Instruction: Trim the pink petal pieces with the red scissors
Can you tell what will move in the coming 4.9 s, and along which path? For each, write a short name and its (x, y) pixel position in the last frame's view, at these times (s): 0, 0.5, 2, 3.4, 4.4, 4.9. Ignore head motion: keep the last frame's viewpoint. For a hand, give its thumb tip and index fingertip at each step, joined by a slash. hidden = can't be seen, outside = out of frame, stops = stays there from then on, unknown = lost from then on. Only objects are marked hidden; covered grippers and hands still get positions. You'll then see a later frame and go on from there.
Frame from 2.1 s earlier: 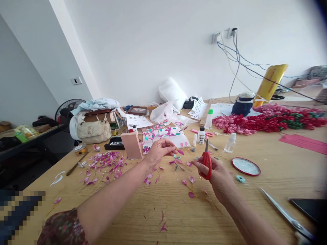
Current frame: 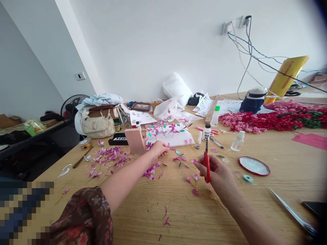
red-handled scissors: (207, 162) (207, 162) (217, 159) (161, 188) (159, 214) (158, 230)
pink petal on gold stem: (172, 149) hidden (190, 142) (162, 151) stops
pink petal on gold stem: hidden hidden hidden (147, 167) (143, 193) (128, 190)
right hand: (191, 162)/(199, 163) (193, 163)/(199, 164) (203, 156)/(208, 159) (143, 190)/(153, 186) (140, 217)/(148, 208) (147, 218)/(153, 237)

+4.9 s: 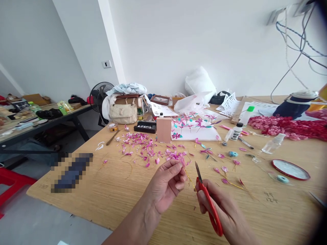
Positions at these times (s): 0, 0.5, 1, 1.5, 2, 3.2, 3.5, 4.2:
red-handled scissors: (207, 198) (203, 204) (204, 207) stops
pink petal on gold stem: (182, 163) (185, 164) (184, 165) (183, 165) (183, 167) (182, 169) stops
left hand: (183, 166)/(180, 167) (186, 169)/(184, 170) (186, 171)/(184, 171) (187, 172)/(184, 172) (186, 173)/(184, 171) (181, 169)/(179, 170) stops
right hand: (198, 188)/(200, 203) (193, 194)/(199, 210) (194, 197)/(203, 211) (196, 197)/(207, 213) (199, 199)/(206, 212) (198, 199)/(205, 214) (199, 201)/(203, 212) (196, 197)/(205, 213)

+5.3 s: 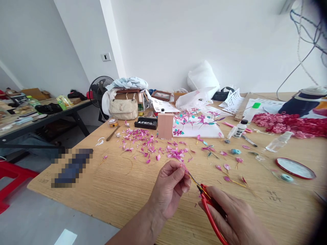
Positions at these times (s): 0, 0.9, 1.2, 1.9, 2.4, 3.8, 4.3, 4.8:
red-handled scissors: (208, 206) (215, 201) (209, 200) (206, 199) (205, 198) hidden (215, 204) (216, 205)
left hand: (185, 169)/(183, 172) (182, 168)/(180, 169) (181, 168)/(180, 170) (181, 168)/(180, 169) (180, 167)/(180, 169) (183, 166)/(183, 170) (186, 168)/(186, 170) (190, 172)/(189, 173)
right hand: (202, 199)/(206, 209) (208, 194)/(214, 207) (201, 193)/(207, 205) (200, 192)/(205, 202) (199, 192)/(206, 205) unknown

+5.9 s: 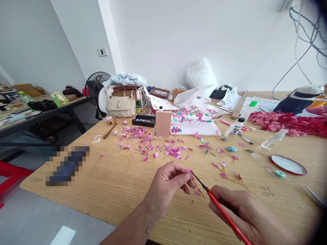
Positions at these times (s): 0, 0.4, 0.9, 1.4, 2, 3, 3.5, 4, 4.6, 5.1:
red-handled scissors: (218, 205) (221, 209) (222, 210) (226, 214) (228, 215) (216, 172) (229, 173) (219, 176) (209, 206) (211, 206)
pink petal on gold stem: (189, 174) (193, 179) (194, 184) (196, 189) (196, 190) (199, 185) (202, 169) (189, 167) stops
left hand: (193, 174)/(191, 178) (197, 179)/(193, 180) (197, 181)/(193, 184) (203, 186)/(196, 189) (201, 190)/(195, 191) (199, 175)/(199, 176) (194, 171)/(194, 173) (185, 164)/(186, 169) (185, 162)/(185, 166) (186, 164)/(186, 166)
right hand: (205, 198)/(216, 217) (205, 200)/(219, 221) (208, 202)/(222, 225) (208, 206)/(227, 228) (210, 206)/(231, 228) (201, 180)/(210, 179) (208, 168)/(214, 170) (204, 170)/(202, 175) (195, 192)/(199, 211) (198, 190)/(201, 211)

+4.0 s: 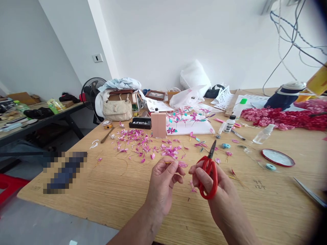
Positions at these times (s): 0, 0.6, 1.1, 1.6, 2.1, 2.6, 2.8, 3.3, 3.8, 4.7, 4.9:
red-handled scissors: (209, 171) (201, 201) (202, 201) (203, 201) (205, 202) (208, 205) (210, 209) (214, 211) (215, 211) stops
pink petal on gold stem: (182, 165) (182, 163) (184, 165) (185, 166) (185, 168) (184, 172) (185, 173) (188, 177) (188, 178) (188, 181) (188, 182)
left hand: (178, 163)/(179, 168) (177, 161)/(177, 164) (179, 162)/(179, 164) (179, 164)/(179, 165) (180, 165)/(181, 167) (182, 167)/(182, 171) (181, 166)/(182, 174) (186, 170)/(186, 177) (186, 169)/(185, 176) (187, 171)/(187, 179) (187, 171)/(187, 180)
right hand: (196, 167)/(195, 172) (188, 188)/(193, 206) (191, 186)/(195, 207) (190, 187)/(196, 209) (192, 189)/(199, 209) (193, 194)/(203, 216) (197, 202)/(203, 220) (203, 200)/(210, 222) (200, 201)/(212, 224) (197, 201)/(219, 222) (198, 204)/(221, 224)

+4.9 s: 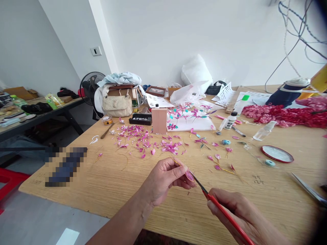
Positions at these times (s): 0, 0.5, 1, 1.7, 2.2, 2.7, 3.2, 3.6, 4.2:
red-handled scissors: (217, 206) (217, 206) (217, 208) (217, 208) (219, 209) (221, 212) stops
pink petal on gold stem: (189, 176) (189, 177) (189, 178) (189, 178) (189, 179) (186, 176) (189, 180) (190, 182) (190, 183)
left hand: (189, 166)/(188, 175) (189, 168)/(186, 175) (186, 164)/(183, 173) (186, 165)/(182, 172) (186, 165)/(182, 172) (183, 163)/(179, 171) (187, 167)/(183, 175) (189, 168)/(184, 176) (189, 168)/(185, 177)
right hand: (199, 198)/(221, 216) (200, 199)/(220, 221) (200, 203)/(220, 224) (202, 202)/(219, 226) (205, 204)/(212, 225) (206, 204)/(215, 227) (205, 204)/(218, 226) (204, 203)/(220, 226) (203, 203)/(225, 226)

